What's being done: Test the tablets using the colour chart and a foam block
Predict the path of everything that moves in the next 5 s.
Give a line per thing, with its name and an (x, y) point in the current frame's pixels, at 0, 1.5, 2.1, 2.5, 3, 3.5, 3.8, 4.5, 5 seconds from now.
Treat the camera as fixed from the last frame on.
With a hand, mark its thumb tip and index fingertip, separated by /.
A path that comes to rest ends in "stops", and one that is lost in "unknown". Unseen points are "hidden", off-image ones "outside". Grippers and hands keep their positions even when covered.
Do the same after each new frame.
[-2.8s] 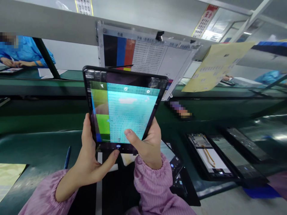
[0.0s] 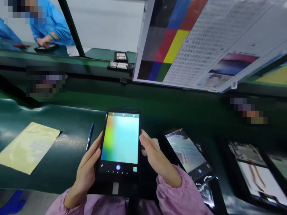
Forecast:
black tablet: (120, 145) (114, 158) stops
white foam block: (152, 145) (131, 127) (131, 126) (131, 127) (132, 126) (135, 130) (133, 129) (130, 127) (129, 127)
left hand: (99, 146)/(100, 135) (113, 181)/(98, 152) (114, 182)/(99, 151) (113, 185)/(98, 151) (107, 184)/(99, 152) stops
right hand: (141, 134)/(136, 125) (127, 134)/(135, 120) (129, 133)/(135, 120) (128, 133)/(134, 120) (130, 134)/(137, 121) (136, 135)/(135, 126) (133, 131)/(136, 124) (128, 130)/(125, 123) (127, 131)/(125, 123)

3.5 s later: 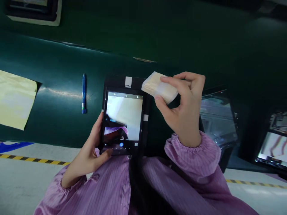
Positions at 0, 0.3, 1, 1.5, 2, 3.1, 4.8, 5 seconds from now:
white foam block: (160, 87) (160, 84) (160, 79) (157, 80) (163, 77) (153, 76) hidden (171, 109)
left hand: (112, 145)/(102, 114) (112, 145)/(102, 115) (112, 143)/(102, 114) (114, 145)/(102, 114) (111, 142)/(102, 116) (114, 134)/(100, 107) (104, 140)/(98, 109) (103, 140)/(98, 109)
right hand: (158, 96)/(162, 79) (158, 89)/(167, 74) (150, 87)/(145, 71) (148, 87)/(143, 72) (151, 87)/(147, 72) (146, 91)/(140, 77) unknown

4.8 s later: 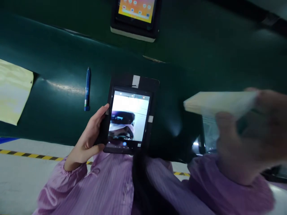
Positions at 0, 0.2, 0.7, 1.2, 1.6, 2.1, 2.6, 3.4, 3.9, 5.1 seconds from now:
white foam block: hidden (180, 113) (200, 90) (164, 83) (163, 82) (164, 81) (165, 81) (166, 80) (164, 81) (160, 83)
left hand: (108, 141)/(104, 108) (107, 141)/(104, 108) (110, 138)/(106, 110) (108, 136)/(105, 111) (107, 138)/(105, 111) (110, 140)/(106, 111) (120, 145)/(109, 112) (120, 144)/(109, 111) stops

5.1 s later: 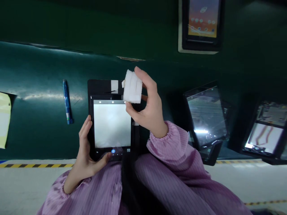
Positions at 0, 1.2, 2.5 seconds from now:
right hand: (128, 104)/(132, 73) (133, 99)/(143, 65) (133, 98)/(135, 70)

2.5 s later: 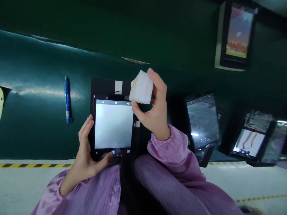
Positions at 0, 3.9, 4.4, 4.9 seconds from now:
black tablet: (113, 127) (105, 133) (112, 140) (124, 56)
white foam block: (141, 88) (157, 127) stops
black tablet: (239, 33) hidden hidden (202, 111)
black tray with white tape: (117, 118) (117, 118) (117, 118) (130, 47)
black tray with white tape: (236, 36) hidden hidden (198, 118)
left hand: (110, 149)/(91, 121) (113, 157)/(91, 120) (113, 152)/(94, 131) (124, 89)/(106, 45)

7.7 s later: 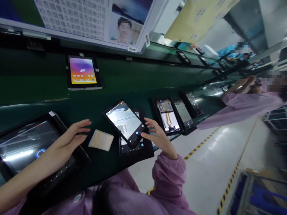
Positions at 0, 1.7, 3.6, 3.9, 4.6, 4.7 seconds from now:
black tablet: (29, 149) (29, 149) (16, 161) (20, 157) outside outside
black tablet: (125, 122) (138, 75) (122, 69) stops
left hand: (85, 133)/(87, 121) (61, 90)/(67, 91) unknown
right hand: (142, 133)/(144, 119) (146, 74)/(143, 77) (40, 174)/(51, 143) (29, 180)/(51, 139) (38, 127)/(29, 112) (21, 121)/(10, 98)

